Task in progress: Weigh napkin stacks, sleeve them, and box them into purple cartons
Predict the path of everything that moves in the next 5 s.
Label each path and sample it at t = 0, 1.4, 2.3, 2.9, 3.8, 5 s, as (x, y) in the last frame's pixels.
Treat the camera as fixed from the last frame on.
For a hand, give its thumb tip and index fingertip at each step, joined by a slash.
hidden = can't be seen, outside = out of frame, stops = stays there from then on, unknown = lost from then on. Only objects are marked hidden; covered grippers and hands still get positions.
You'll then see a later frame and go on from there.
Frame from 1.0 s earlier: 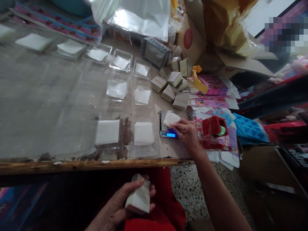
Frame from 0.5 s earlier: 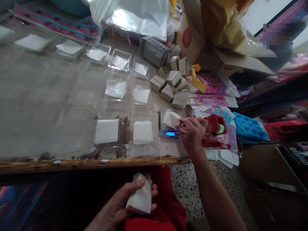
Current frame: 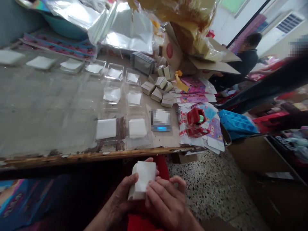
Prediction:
thick stack of white napkins: (143, 180) hidden (135, 177) (136, 178) (139, 184) (135, 177)
right hand: (150, 197)/(146, 192) (160, 164)/(159, 159) (160, 120)/(160, 121) (166, 117)/(163, 113) (151, 187)/(148, 180) (160, 121)/(160, 122)

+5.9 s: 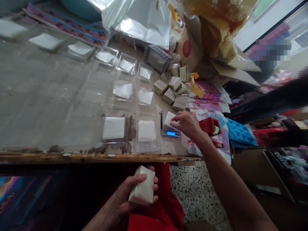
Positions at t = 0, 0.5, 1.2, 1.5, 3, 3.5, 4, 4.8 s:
thick stack of white napkins: (142, 186) (142, 187) (150, 191) (150, 202) (147, 199) (148, 190) (146, 186) (148, 182)
left hand: (146, 176)/(151, 169) (147, 178)/(152, 169) (154, 181)/(159, 173) (156, 186)/(161, 183) unknown
right hand: (173, 122)/(172, 123) (172, 122)/(172, 124) (176, 182)/(176, 186) (171, 183)/(168, 180) (144, 216)/(150, 199) (180, 150)/(178, 148) unknown

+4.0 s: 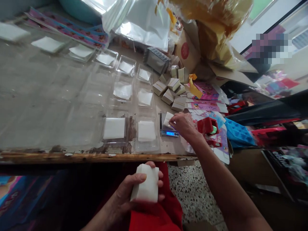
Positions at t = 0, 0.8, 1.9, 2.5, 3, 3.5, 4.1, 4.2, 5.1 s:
left hand: (144, 179)/(152, 166) (146, 171)/(151, 159) (151, 187)/(155, 162) (143, 180)/(152, 158) (147, 176)/(152, 157) (148, 182)/(152, 160) (144, 180)/(148, 159) (142, 179)/(147, 157) (145, 178)/(149, 160)

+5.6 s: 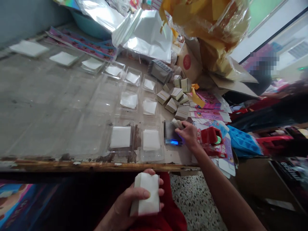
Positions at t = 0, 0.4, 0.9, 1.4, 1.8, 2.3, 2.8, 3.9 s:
thick stack of white napkins: (146, 194) (116, 211) (78, 222) (120, 216) (140, 223) (145, 224) (144, 217) (141, 197)
small stack of white napkins: (177, 124) (120, 108) (88, 131) stops
left hand: (148, 196)/(152, 174) (114, 212)/(124, 178) (65, 224)/(88, 179) unknown
right hand: (179, 129)/(177, 127) (122, 113)/(122, 112) (89, 146)/(89, 141) outside/(124, 217) outside/(145, 223) outside/(149, 222) (153, 212)/(151, 212) (176, 136)/(177, 131)

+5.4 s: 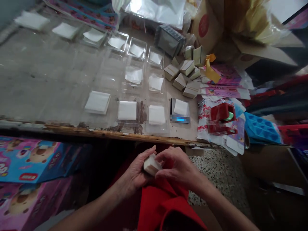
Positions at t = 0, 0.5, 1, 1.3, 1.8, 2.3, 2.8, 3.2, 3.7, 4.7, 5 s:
thick stack of white napkins: (152, 166) (156, 172) (157, 172) (157, 171) (157, 167) (156, 158) (156, 162) (157, 169) (154, 167) (153, 169) (155, 170)
left hand: (156, 148)/(158, 152) (158, 152)/(157, 157) (158, 152)/(157, 158) (158, 151)/(157, 158) (160, 151)/(161, 153) (161, 146)/(160, 147) (162, 149)/(160, 149) (163, 155)/(160, 153) (161, 153)/(158, 155) (155, 149)/(155, 155) (156, 150)/(157, 157)
right hand: (155, 177)/(156, 165) (162, 179)/(159, 170) (164, 177)/(162, 169) (165, 170)/(161, 168) (182, 147)/(177, 148) (185, 108)/(182, 104) (190, 112)/(189, 109) (200, 108)/(199, 103) (192, 109)/(191, 105) (158, 177)/(157, 167) (162, 176)/(159, 169)

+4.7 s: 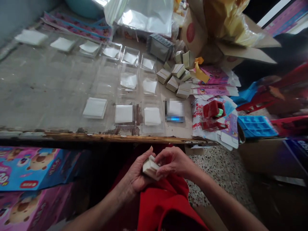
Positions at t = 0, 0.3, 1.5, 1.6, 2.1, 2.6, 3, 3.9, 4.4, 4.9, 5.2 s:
thick stack of white napkins: (152, 168) (154, 169) (155, 170) (154, 170) (154, 169) (152, 168) (151, 168) (152, 167) (151, 159) (152, 171) (153, 170)
right hand: (157, 174)/(155, 166) (160, 173)/(157, 167) (162, 164)/(158, 164) (161, 168)/(158, 167) (160, 172)/(158, 167) (157, 173)/(155, 166) (157, 175)/(155, 167) (159, 173)/(156, 166) (155, 170)/(155, 165) (158, 173)/(156, 169) (169, 159)/(167, 159)

